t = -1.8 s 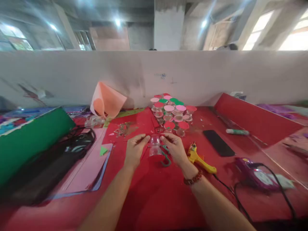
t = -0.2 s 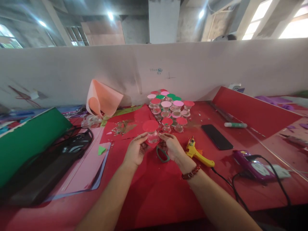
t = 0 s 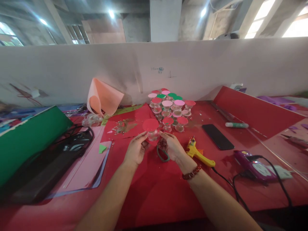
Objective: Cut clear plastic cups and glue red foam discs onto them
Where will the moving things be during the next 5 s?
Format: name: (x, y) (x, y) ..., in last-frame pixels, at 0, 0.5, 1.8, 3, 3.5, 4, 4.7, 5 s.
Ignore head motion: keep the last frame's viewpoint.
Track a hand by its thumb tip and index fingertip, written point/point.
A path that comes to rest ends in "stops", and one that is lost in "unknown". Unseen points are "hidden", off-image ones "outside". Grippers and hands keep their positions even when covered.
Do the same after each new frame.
left hand: (148, 136)/(147, 132) (147, 136)/(146, 132) (150, 136)/(149, 133) (153, 141)/(148, 127) (147, 132)/(148, 128) stops

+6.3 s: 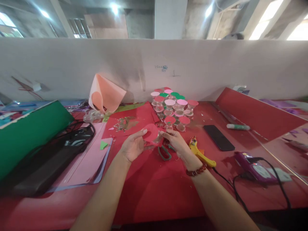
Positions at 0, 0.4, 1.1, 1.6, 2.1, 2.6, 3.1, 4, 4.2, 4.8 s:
clear plastic cup piece with red foam discs: (154, 134) (144, 129) (132, 122) (138, 126) (139, 127) (138, 127) (137, 126) (140, 127) (141, 128) (138, 128)
green-handled scissors: (163, 148) (162, 146) (160, 133) stops
left hand: (147, 132)/(153, 129) (137, 129)/(139, 122) (125, 122)/(127, 119) (133, 128)/(135, 120) (134, 129)/(136, 120) (133, 128)/(134, 117) (131, 127)/(128, 113) (134, 127)/(133, 116) (134, 128)/(134, 116) (132, 127)/(128, 115)
right hand: (160, 132)/(165, 139) (162, 149)/(166, 141) (158, 141)/(158, 131) (157, 140)/(159, 128) (157, 138)/(159, 129) (157, 138)/(157, 130) (158, 140)/(156, 139) (158, 139)/(159, 130) (157, 139)/(159, 129) (157, 140)/(157, 134)

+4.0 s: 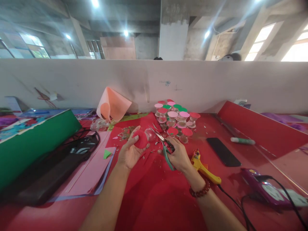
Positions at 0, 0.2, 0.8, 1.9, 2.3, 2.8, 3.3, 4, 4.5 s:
left hand: (139, 137)/(139, 127) (139, 138)/(139, 126) (137, 137)/(134, 125) (136, 136)/(135, 127) (141, 140)/(141, 128) (140, 141)/(141, 128) (139, 138)/(139, 126) (137, 135)/(137, 132) (137, 136)/(137, 133)
right hand: (161, 150)/(163, 140) (160, 150)/(162, 140) (161, 151)/(161, 145) (161, 153)/(161, 144) (162, 151)/(162, 142) (161, 151)/(162, 144) (161, 151)/(162, 147) (160, 152)/(163, 153) (161, 152)/(161, 145)

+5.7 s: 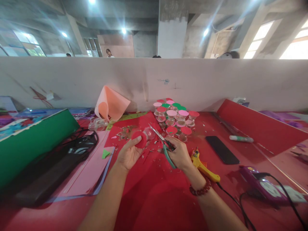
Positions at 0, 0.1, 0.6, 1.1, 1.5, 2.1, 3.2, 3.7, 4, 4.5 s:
left hand: (140, 138)/(139, 134) (140, 137)/(138, 134) (138, 136)/(136, 131) (136, 135)/(135, 133) (139, 138)/(138, 129) (140, 139)/(140, 130) (137, 137)/(136, 128) (139, 139)/(141, 127) (140, 139)/(141, 127) (138, 139)/(137, 125)
right hand: (160, 149)/(162, 142) (160, 149)/(162, 144) (159, 149)/(162, 151) (163, 147)/(164, 138) (161, 149)/(163, 139) (160, 149)/(161, 142) (161, 151)/(162, 145) (162, 150)/(162, 142) (162, 149)/(162, 142) (160, 150)/(162, 146)

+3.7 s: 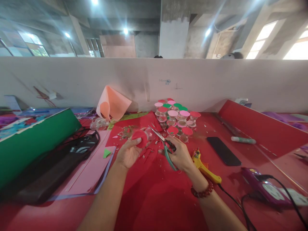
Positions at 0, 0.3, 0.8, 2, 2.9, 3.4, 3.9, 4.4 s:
clear plastic cup piece with red foam discs: (142, 137) (143, 138) (142, 137) (140, 135) (159, 140) (160, 139) (163, 144) (159, 139)
green-handled scissors: (166, 143) (166, 143) (165, 143) (164, 153) (165, 164) stops
left hand: (140, 139)/(142, 127) (141, 139)/(142, 127) (139, 138)/(139, 124) (136, 134)/(137, 128) (149, 137)/(153, 142) (155, 142)/(154, 144) (157, 142)/(160, 140) (158, 143)/(157, 139)
right hand: (163, 150)/(163, 142) (163, 150)/(163, 142) (161, 150)/(163, 146) (164, 156)/(164, 152) (163, 142)/(165, 149) (162, 141)/(163, 149) (174, 141)/(168, 140) (158, 149)/(159, 140)

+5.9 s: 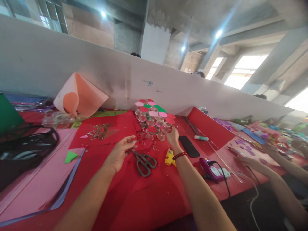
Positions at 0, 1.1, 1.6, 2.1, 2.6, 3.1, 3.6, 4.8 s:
green-handled scissors: (142, 160) (138, 164) (136, 158) (136, 159) (142, 164) (142, 164) (142, 164) (143, 161)
bare clear plastic cup piece: hidden hidden (44, 125) (88, 132) (137, 140) (139, 142) (141, 147) (132, 141)
left hand: (136, 143)/(135, 138) (99, 138)/(100, 135) (64, 127)/(52, 120) unknown
right hand: (164, 129)/(168, 127) (139, 151)/(139, 154) (136, 152)/(134, 153) (136, 153)/(134, 156) (144, 143)/(143, 144) (144, 142)/(144, 145) (146, 144)/(142, 145) (142, 160)/(145, 157)

